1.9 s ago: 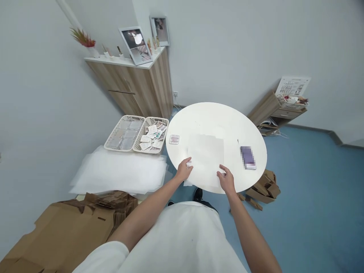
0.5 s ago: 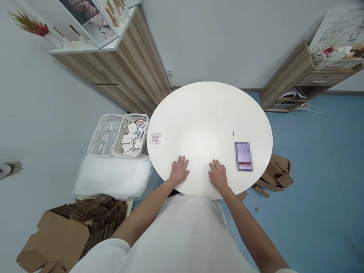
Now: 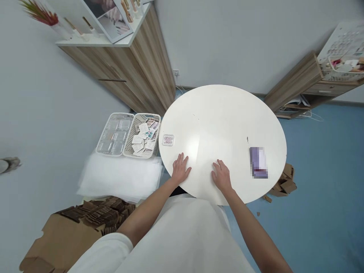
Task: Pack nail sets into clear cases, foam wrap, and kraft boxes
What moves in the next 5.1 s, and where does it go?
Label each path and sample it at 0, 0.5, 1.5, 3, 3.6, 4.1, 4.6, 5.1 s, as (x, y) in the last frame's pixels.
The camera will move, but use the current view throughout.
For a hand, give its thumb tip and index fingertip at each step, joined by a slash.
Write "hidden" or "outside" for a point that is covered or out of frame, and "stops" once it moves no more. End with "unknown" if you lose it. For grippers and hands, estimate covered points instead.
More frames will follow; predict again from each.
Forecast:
white foam wrap sheet: (202, 166) (202, 166) (202, 166) (210, 159) (212, 163) (214, 161) stops
clear case with nail set: (168, 140) (168, 140) (205, 162) (209, 173) (209, 178) hidden hidden hidden
left hand: (189, 167)/(188, 157) (167, 150)/(163, 142) (196, 172)/(200, 165) (206, 185)/(210, 174) (202, 183)/(208, 178) (205, 176)/(208, 172) (198, 162)/(201, 158) (207, 174)/(214, 167)
right hand: (214, 172)/(212, 164) (173, 155)/(174, 147) (208, 176)/(208, 168) (215, 181)/(211, 177) (210, 192)/(210, 178) (221, 180)/(217, 173) (221, 166)/(218, 163) (219, 164)/(217, 162)

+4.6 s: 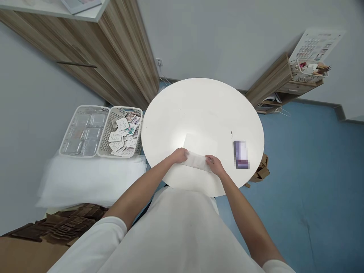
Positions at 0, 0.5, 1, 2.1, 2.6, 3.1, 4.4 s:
white foam wrap sheet: (198, 154) (199, 154) (199, 155) (194, 152) (194, 153) (190, 156) (193, 157)
left hand: (186, 158)/(188, 154) (194, 170)/(201, 162) (195, 170)/(203, 162) (197, 174)/(200, 158) (191, 170)/(189, 158) (183, 167)/(178, 162) (189, 175)/(192, 167)
right hand: (208, 161)/(205, 158) (206, 159)/(204, 157) (213, 166)/(219, 161) (201, 162)/(201, 160) (200, 166)/(202, 157) (197, 170)/(198, 161) (193, 179)/(190, 166)

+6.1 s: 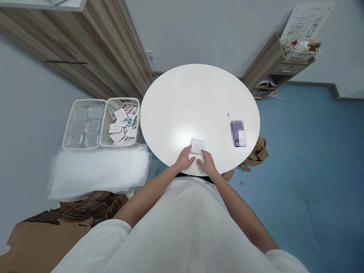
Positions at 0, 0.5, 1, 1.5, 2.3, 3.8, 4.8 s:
white foam wrap sheet: (197, 147) (197, 146) (183, 139) (154, 123) (151, 121) stops
kraft cardboard mailer box: (43, 246) (43, 246) (43, 246) (43, 246) (43, 246) (43, 246) (54, 258)
left hand: (194, 158)/(192, 146) (193, 156)/(188, 147) (182, 150)/(177, 142) (154, 135)/(149, 128) (153, 136)/(145, 129) (84, 255)/(77, 250) (75, 265)/(86, 258)
right hand: (198, 160)/(202, 150) (201, 159)/(203, 149) (185, 151)/(186, 143) (156, 135)/(158, 127) (159, 141)/(161, 131) (96, 233)/(90, 221) (93, 254)/(94, 247)

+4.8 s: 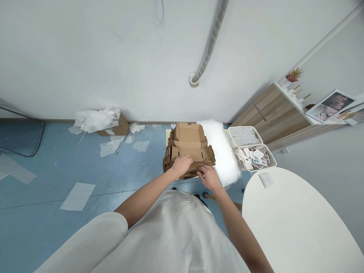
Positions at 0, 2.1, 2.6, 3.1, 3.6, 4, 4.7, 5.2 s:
kraft cardboard mailer box: (189, 148) (254, 182) (286, 235) (283, 237) (287, 239) (284, 238) (286, 240) (289, 242)
left hand: (192, 162)/(190, 165) (234, 173)/(235, 160) (271, 207)/(268, 197) (268, 212)/(265, 206) (267, 214)/(269, 208) (258, 232)/(267, 234) (269, 235)/(279, 236) (267, 237)/(289, 236)

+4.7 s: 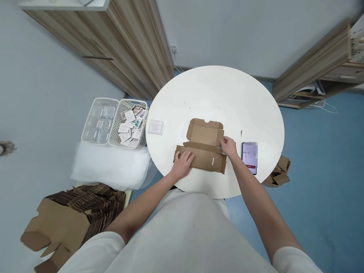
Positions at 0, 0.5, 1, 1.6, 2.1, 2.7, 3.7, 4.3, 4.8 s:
kraft cardboard mailer box: (203, 148) (203, 149) (200, 152) (200, 153) (196, 152) (195, 153) (193, 153) stops
left hand: (190, 167)/(196, 156) (192, 168)/(198, 147) (189, 167)/(197, 151) (185, 170)/(185, 152) (176, 163)/(172, 153) (175, 162)/(174, 159) (177, 162)/(177, 159) (175, 164)/(176, 160) (180, 178)/(180, 153)
right hand: (222, 141)/(220, 143) (221, 147)/(221, 150) (208, 161)/(217, 143) (208, 173)/(205, 154) (205, 173)/(203, 153) (203, 172)/(201, 153) (197, 176)/(198, 153) (195, 180)/(196, 155) (197, 178)/(196, 155)

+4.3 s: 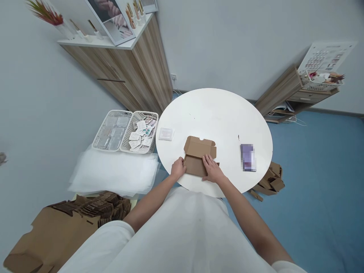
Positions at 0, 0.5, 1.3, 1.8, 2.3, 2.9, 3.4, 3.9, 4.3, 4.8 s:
kraft cardboard mailer box: (199, 157) (199, 157) (201, 156) (203, 156) (203, 156) (205, 155) (207, 156) (209, 153) (218, 148) (221, 145)
left hand: (184, 167)/(184, 163) (190, 178)/(189, 155) (193, 176)/(190, 155) (194, 176)/(191, 154) (196, 177)/(193, 154) (193, 171)/(188, 156) (194, 171)/(191, 161) (196, 168)/(197, 162) (206, 162)/(208, 155) (209, 161)/(208, 152)
right hand: (203, 180)/(203, 157) (205, 179)/(203, 157) (219, 171)/(227, 162) (221, 166)/(221, 163) (215, 166)/(218, 162) (216, 168)/(217, 163) (216, 168)/(220, 165) (223, 172)/(221, 167) (232, 164)/(228, 161) (233, 162)/(230, 158)

